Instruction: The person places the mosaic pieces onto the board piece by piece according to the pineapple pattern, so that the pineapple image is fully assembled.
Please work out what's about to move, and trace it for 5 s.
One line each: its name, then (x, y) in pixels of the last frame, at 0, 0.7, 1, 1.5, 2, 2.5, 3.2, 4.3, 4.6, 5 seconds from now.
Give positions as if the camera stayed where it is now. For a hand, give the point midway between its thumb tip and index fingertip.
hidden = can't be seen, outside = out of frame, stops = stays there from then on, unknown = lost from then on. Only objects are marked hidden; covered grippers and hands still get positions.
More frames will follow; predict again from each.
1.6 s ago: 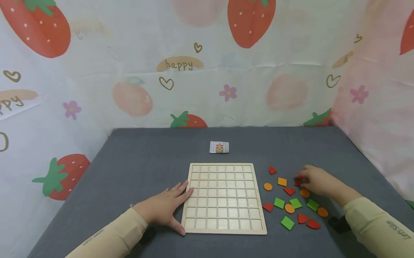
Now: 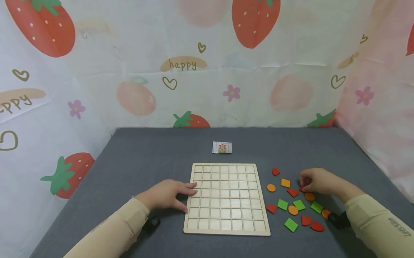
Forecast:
red triangle tile: (301, 188) (263, 169) (240, 170) (226, 169) stops
right hand: (292, 184) (257, 167) (237, 165) (223, 165) (221, 165) (220, 166) (235, 156) (268, 167) stops

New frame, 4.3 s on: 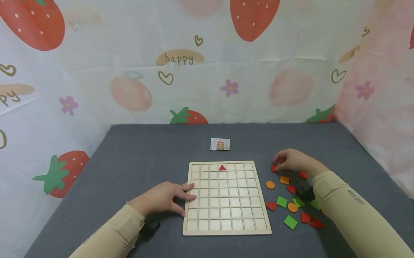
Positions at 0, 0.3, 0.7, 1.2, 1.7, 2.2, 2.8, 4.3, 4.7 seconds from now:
red quarter-circle tile: (274, 168) (273, 169) (274, 169) (275, 171) (274, 168) (263, 162) (241, 165) (213, 174) (214, 175)
right hand: (267, 164) (267, 166) (268, 167) (268, 168) (268, 167) (256, 162) (236, 162) (212, 169) (212, 170)

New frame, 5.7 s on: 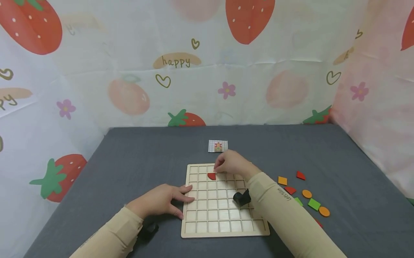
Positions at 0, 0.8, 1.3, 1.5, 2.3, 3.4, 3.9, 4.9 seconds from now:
orange square tile: (283, 181) (283, 181) (283, 181) (283, 181) (282, 181) (267, 172) (239, 170) (220, 175)
right hand: (212, 168) (234, 160) (257, 164) (263, 166) (275, 179) (261, 168) (236, 165) (219, 170)

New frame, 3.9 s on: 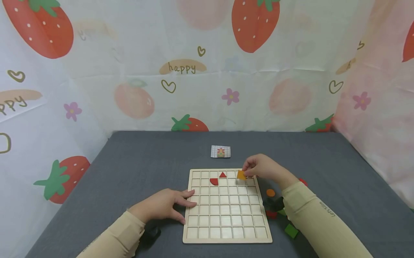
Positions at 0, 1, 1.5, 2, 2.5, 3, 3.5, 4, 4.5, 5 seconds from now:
orange square tile: (241, 175) (223, 180) stops
right hand: (239, 171) (222, 175) (222, 176) (221, 176) (223, 176) (222, 177) (226, 174) (237, 175) (257, 178) (275, 181)

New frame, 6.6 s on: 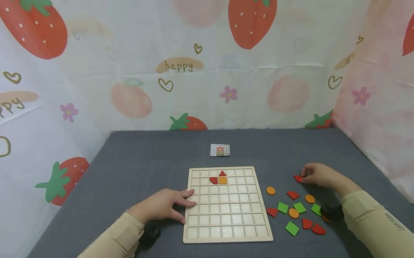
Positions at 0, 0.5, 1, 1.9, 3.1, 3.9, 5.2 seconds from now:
red quarter-circle tile: (298, 178) (297, 179) (295, 178) (282, 173) (247, 174) (232, 178) (231, 180)
right hand: (292, 177) (290, 177) (286, 174) (271, 169) (242, 170) (230, 172) (228, 175)

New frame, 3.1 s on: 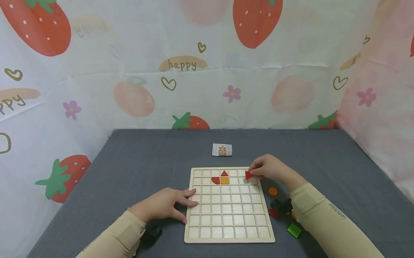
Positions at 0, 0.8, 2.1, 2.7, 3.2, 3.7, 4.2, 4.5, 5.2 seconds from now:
red quarter-circle tile: (249, 175) (234, 178) stops
right hand: (244, 170) (232, 172) (230, 175) (231, 174) (248, 169) (260, 177) (265, 195) (268, 204) (270, 207)

